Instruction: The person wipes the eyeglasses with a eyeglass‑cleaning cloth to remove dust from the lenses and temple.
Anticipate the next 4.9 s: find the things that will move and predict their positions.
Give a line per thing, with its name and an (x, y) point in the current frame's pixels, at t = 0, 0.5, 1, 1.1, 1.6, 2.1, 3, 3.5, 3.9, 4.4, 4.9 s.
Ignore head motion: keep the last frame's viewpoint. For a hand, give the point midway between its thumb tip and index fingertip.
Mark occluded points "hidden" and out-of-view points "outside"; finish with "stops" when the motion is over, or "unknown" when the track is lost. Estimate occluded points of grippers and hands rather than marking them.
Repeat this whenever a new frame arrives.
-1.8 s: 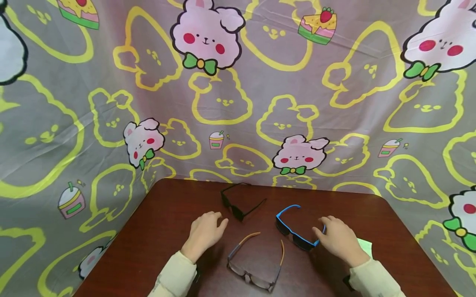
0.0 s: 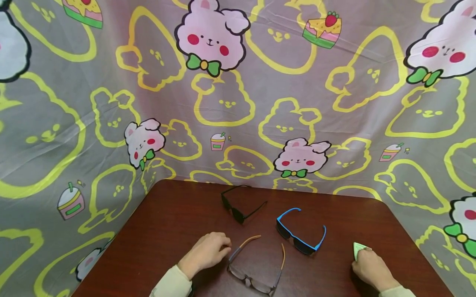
clear eyeglasses with orange temples: (250, 280) (250, 280) (250, 281) (250, 281) (250, 280) (252, 282) (258, 262) (260, 245) (261, 231) (264, 226) (269, 227)
light green cleaning cloth: (360, 251) (360, 252) (353, 251) (351, 251) (343, 255) (336, 261) (330, 258) (326, 257) (318, 249) (309, 235) (304, 229)
left hand: (230, 252) (228, 260) (229, 262) (230, 263) (231, 265) (232, 267) (236, 255) (237, 244) (238, 235) (240, 231) (245, 232)
right hand: (359, 266) (361, 265) (362, 249) (361, 249) (350, 249) (335, 257) (331, 254) (324, 251) (318, 246) (310, 232) (301, 225)

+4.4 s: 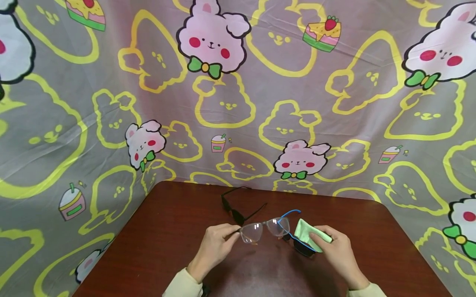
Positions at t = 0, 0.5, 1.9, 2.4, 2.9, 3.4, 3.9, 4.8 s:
clear eyeglasses with orange temples: (265, 227) (270, 228) (272, 227) (275, 227) (275, 226) (276, 225) stops
light green cleaning cloth: (309, 236) (304, 230) (302, 230) (302, 229) (297, 231) (297, 230) (292, 231) (285, 232)
left hand: (241, 232) (246, 233) (248, 231) (250, 230) (249, 228) (252, 228) (253, 229) (257, 228)
right hand: (310, 233) (301, 226) (301, 228) (300, 231) (293, 237) (293, 234) unknown

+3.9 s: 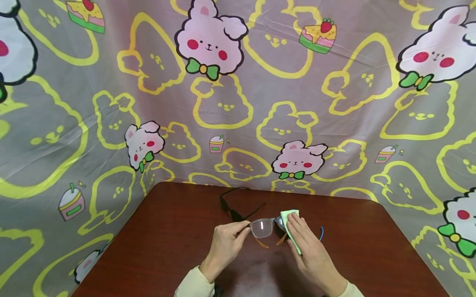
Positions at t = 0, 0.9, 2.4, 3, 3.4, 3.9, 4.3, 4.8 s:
light green cleaning cloth: (290, 229) (282, 231) (274, 235) (273, 237) (272, 238) (273, 240) (278, 237) (286, 235)

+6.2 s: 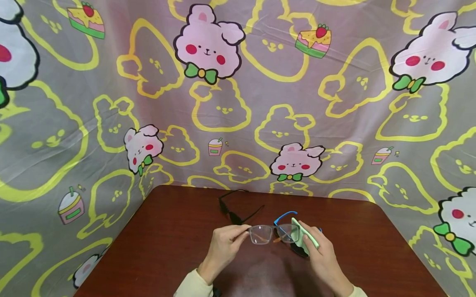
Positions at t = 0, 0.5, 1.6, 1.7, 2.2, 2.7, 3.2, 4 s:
clear eyeglasses with orange temples: (274, 230) (275, 230) (269, 234) (269, 235) (268, 238) (270, 240) (271, 243) (272, 244)
light green cleaning cloth: (301, 234) (302, 235) (300, 233) (299, 233) (298, 238) (299, 243) (299, 248) (300, 249)
right hand: (301, 229) (303, 228) (298, 235) (297, 236) (297, 237) (296, 238) (294, 240) (298, 239)

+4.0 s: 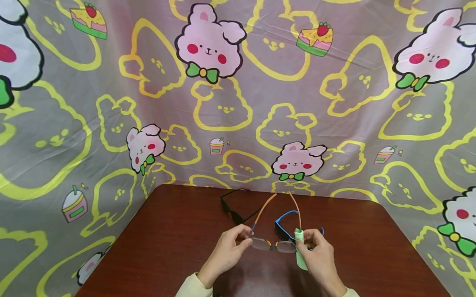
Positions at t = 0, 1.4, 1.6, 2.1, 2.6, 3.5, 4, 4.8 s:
clear eyeglasses with orange temples: (273, 243) (272, 244) (271, 245) (272, 246) (270, 250) (269, 248) (269, 249) (269, 252)
light green cleaning cloth: (301, 248) (302, 243) (302, 243) (304, 242) (307, 240) (311, 238) (313, 237) (317, 236)
right hand: (299, 239) (302, 234) (302, 233) (304, 232) (308, 230) (313, 229) (316, 227) (320, 226)

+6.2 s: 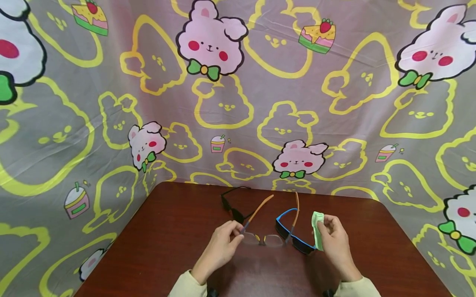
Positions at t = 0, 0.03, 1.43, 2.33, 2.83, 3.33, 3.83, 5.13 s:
clear eyeglasses with orange temples: (263, 239) (263, 239) (265, 229) (270, 229) (270, 228) (271, 227) stops
light green cleaning cloth: (318, 229) (317, 229) (294, 233) (284, 230) (283, 232) (282, 227) (283, 225) (286, 224)
left hand: (243, 235) (243, 235) (245, 229) (250, 231) stops
right hand: (319, 220) (318, 220) (297, 234) (288, 237) (285, 240) (280, 237) (282, 238) (287, 235)

